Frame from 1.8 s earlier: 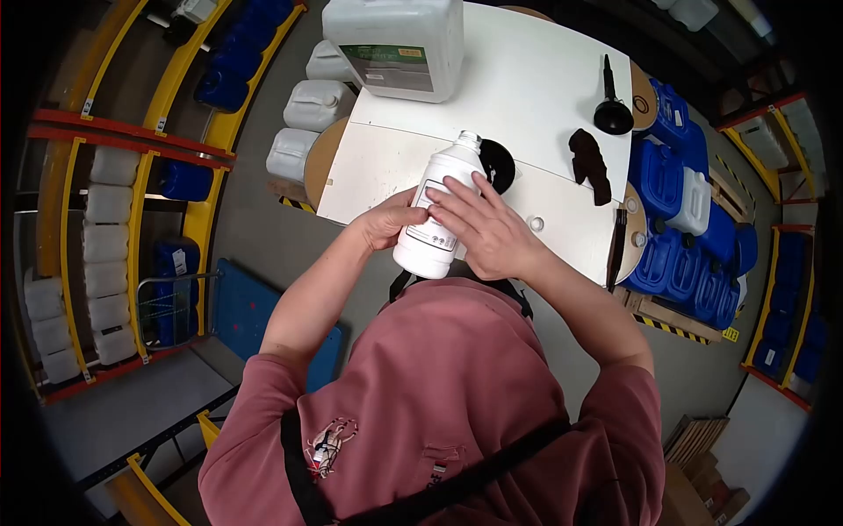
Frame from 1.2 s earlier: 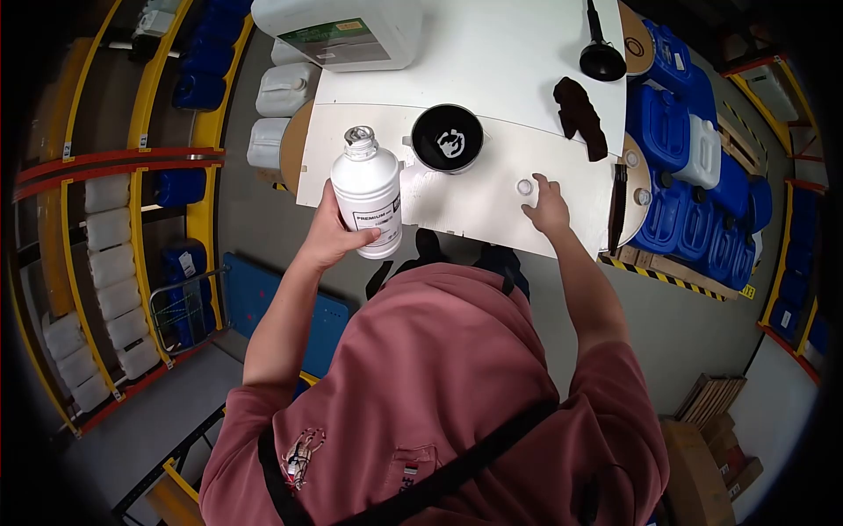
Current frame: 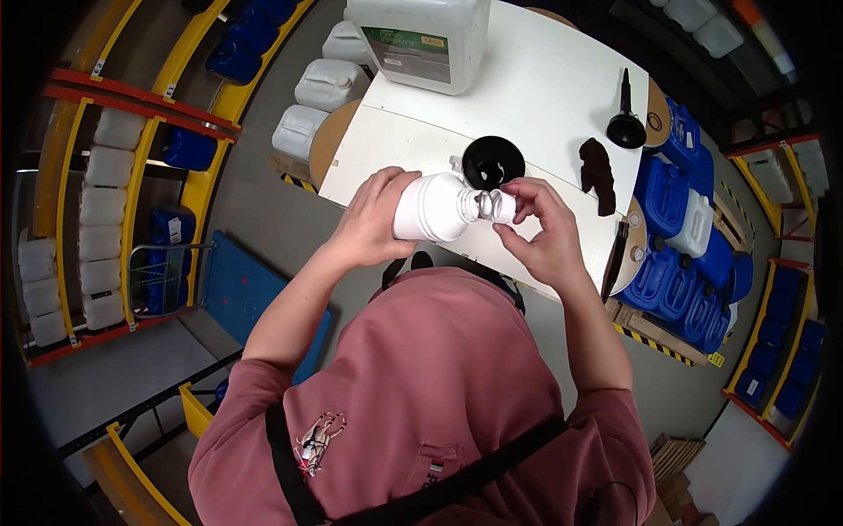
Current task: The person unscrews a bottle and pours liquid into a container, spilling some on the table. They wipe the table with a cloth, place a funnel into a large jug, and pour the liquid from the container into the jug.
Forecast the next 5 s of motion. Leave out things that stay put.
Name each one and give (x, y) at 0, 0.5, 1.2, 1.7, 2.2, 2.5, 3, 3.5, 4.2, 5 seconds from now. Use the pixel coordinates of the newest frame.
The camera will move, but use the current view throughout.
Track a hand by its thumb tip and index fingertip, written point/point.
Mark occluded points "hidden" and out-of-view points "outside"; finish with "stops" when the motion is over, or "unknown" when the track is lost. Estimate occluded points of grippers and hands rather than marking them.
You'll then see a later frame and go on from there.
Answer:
white plastic bottle: (433, 208) (429, 217) (436, 217) (439, 218) (500, 236) (578, 248) (591, 252) stops
white bottle cap: (503, 206) (479, 219) (484, 222) (484, 223) (545, 238) (597, 249) (615, 255) stops
wide black funnel: (493, 163) (493, 163) (493, 163) (493, 163) (493, 163) (493, 163) (498, 171) (512, 174) (555, 100) (553, 93)
clear measuring jug: (474, 172) (474, 172) (474, 172) (474, 172) (474, 172) (474, 172) (488, 182) (498, 187) (546, 124) (536, 111)
left hand: (412, 241)/(417, 176) (390, 250)/(408, 186) (395, 245)/(415, 186) (401, 244)/(420, 185) (438, 232)/(447, 186) (448, 166)/(453, 149) (462, 178)/(464, 190) (480, 195)/(476, 207) (527, 122)/(524, 134) (511, 103)/(508, 111)
right hand: (501, 226)/(506, 192) (492, 237)/(478, 206) (515, 203)/(504, 215) (482, 242)/(487, 207) (540, 251)/(549, 226) (594, 258)/(604, 238) (612, 263)/(623, 245) (617, 248)/(636, 222) (566, 227)/(578, 205) (577, 160)/(593, 157)

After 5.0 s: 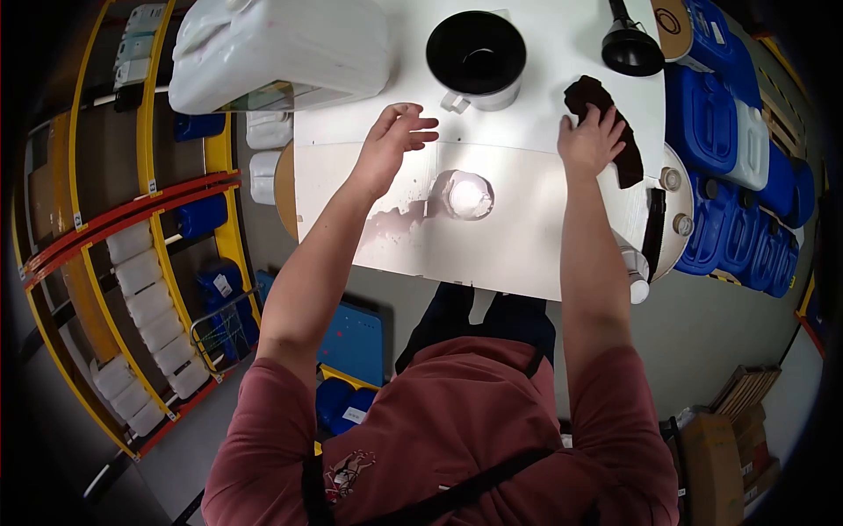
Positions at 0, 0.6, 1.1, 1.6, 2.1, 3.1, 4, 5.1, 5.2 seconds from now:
dark brown cloth: (603, 124) (525, 192) (353, 230) (385, 234) (460, 242) (478, 182) (413, 218) (395, 120) (351, 132)
left hand: (412, 107)/(422, 112) (320, 335)/(320, 332) (308, 352)/(307, 348) (304, 349)/(306, 341) (306, 347)/(307, 340) (281, 331)/(282, 324) (247, 262)/(250, 259) (279, 300)/(282, 297) (279, 301)/(281, 298)
right hand: (568, 121)/(593, 108) (502, 201)/(515, 177) (337, 252)/(335, 224) (388, 243)/(384, 221) (440, 254)/(455, 238) (461, 187)/(491, 173) (418, 234)/(423, 213) (394, 132)/(398, 110) (354, 148)/(352, 128)

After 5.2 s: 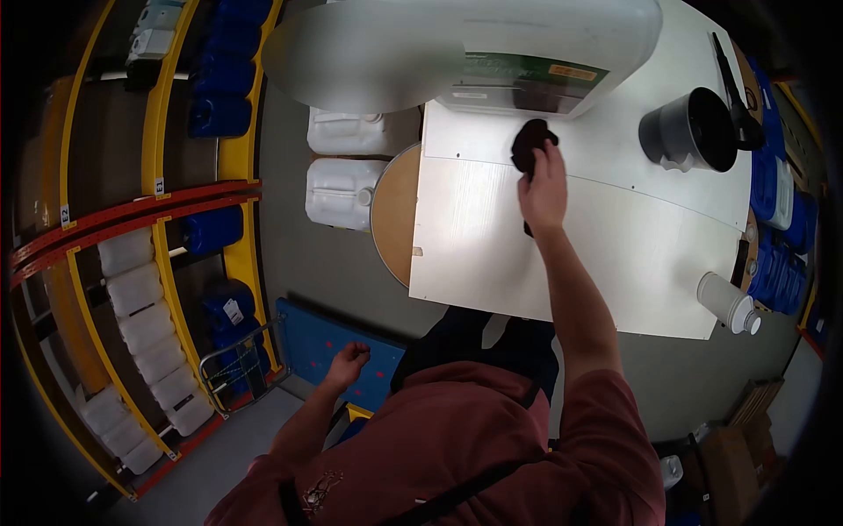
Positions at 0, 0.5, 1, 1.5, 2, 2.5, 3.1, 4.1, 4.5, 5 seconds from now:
wide black funnel: (713, 129) (713, 129) (713, 129) (713, 129) (713, 132) (700, 157) (699, 157) (738, 148) (747, 144) (750, 140)
clear measuring jug: (676, 134) (676, 134) (676, 134) (676, 134) (688, 151) (713, 193) stops
dark brown cloth: (532, 155) (464, 293) (706, 241) (717, 241) stops
left hand: (367, 354)/(367, 350) (362, 338)/(363, 335) (434, 327)/(430, 321) (486, 303)/(486, 296) (451, 318)/(451, 312) (458, 311)/(457, 304) (452, 333)/(451, 327) (455, 331)/(453, 322) (455, 327)/(452, 318) (448, 326)/(445, 319)
right hand: (531, 175)/(537, 150) (481, 306)/(466, 297) (709, 252)/(719, 238) (677, 232)/(689, 211) (669, 163)/(670, 158) (701, 209)/(701, 207) (724, 169)/(731, 170) (759, 164)/(760, 164) (767, 162)/(770, 163) (772, 158)/(774, 157)

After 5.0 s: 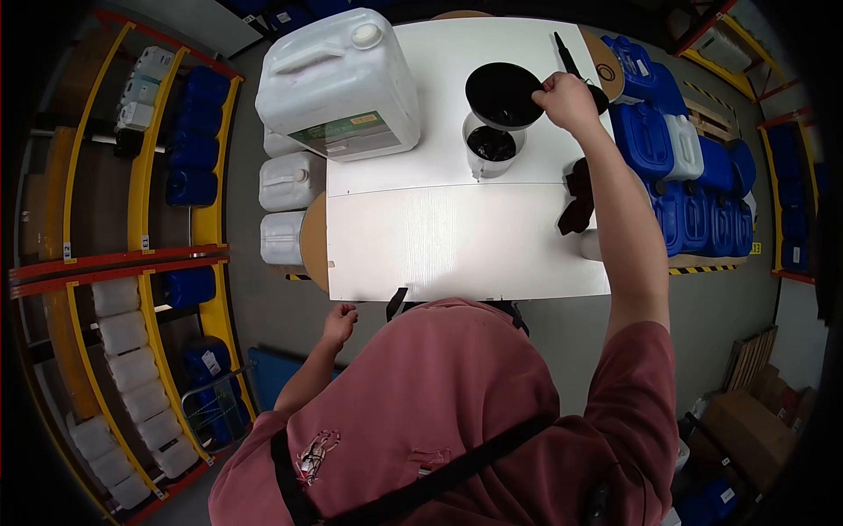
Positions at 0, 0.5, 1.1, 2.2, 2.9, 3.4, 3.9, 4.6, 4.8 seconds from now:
wide black funnel: (504, 96) (503, 91) (503, 93) (519, 104) stops
right hand: (534, 96)/(547, 94) (539, 93)/(550, 90) (539, 95)/(549, 90) (551, 106)/(561, 102) (547, 110)/(557, 104) (548, 110)/(557, 102) (547, 111)/(558, 105) (566, 124)/(574, 122) (567, 135)/(573, 135)

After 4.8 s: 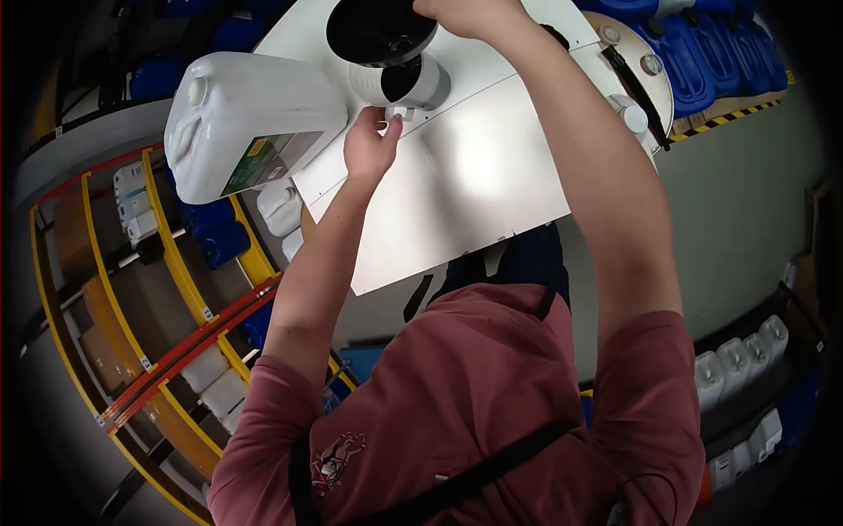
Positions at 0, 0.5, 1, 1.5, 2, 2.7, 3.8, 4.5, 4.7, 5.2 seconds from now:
wide black funnel: (382, 29) (364, 33) (380, 34) (388, 29) (396, 31) (401, 63) (480, 4) stops
clear measuring jug: (402, 83) (394, 80) (388, 81) (388, 80) (380, 107) (373, 132) (377, 136) (364, 162) (345, 174) (311, 178)
dark brown cloth: (556, 37) (556, 37) (556, 37) (556, 37) (556, 37) (556, 37) (549, 52) (482, 121) (446, 69) (417, 157)
left hand: (398, 119)/(383, 113) (358, 103)/(348, 104) (353, 100)/(347, 97) (356, 102)/(352, 99) (361, 143)/(370, 138) (359, 169)/(366, 164) (367, 178)/(381, 172) (352, 207)/(363, 190) (336, 220)/(348, 205) (300, 227)/(309, 242)
right hand: (458, 18)/(470, 12) (442, 21)/(453, 17) (432, 23)/(442, 18) (425, 17)/(437, 12) (436, 26)/(447, 21) (440, 54)/(446, 44) (529, 57)/(537, 53) (491, 129)/(497, 106) (453, 86)/(460, 62) (406, 173)/(388, 157)

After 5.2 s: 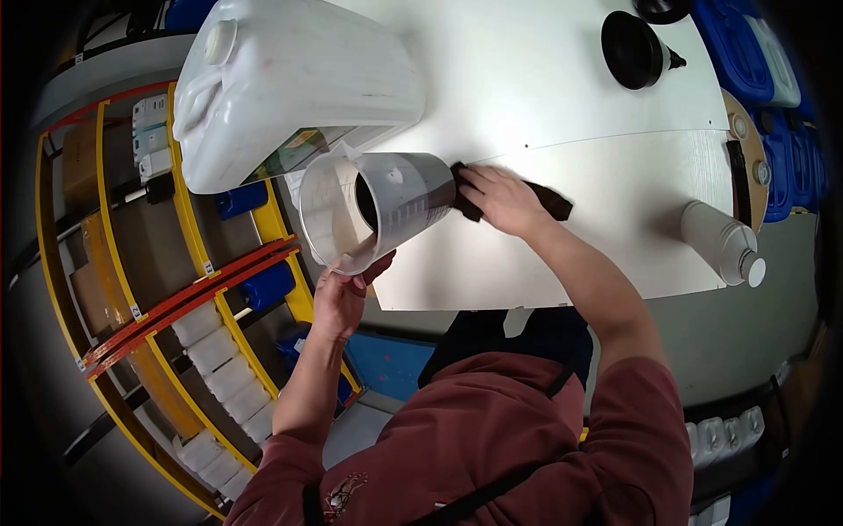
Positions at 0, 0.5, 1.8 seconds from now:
clear measuring jug: (374, 205) (415, 205) (505, 113)
dark brown cloth: (507, 196) (510, 159) (639, 200)
left hand: (346, 266)/(356, 287) (362, 280)/(376, 309) (447, 154)/(454, 189)
right hand: (483, 206)/(467, 180) (526, 136)/(486, 137) (620, 220)/(636, 186)

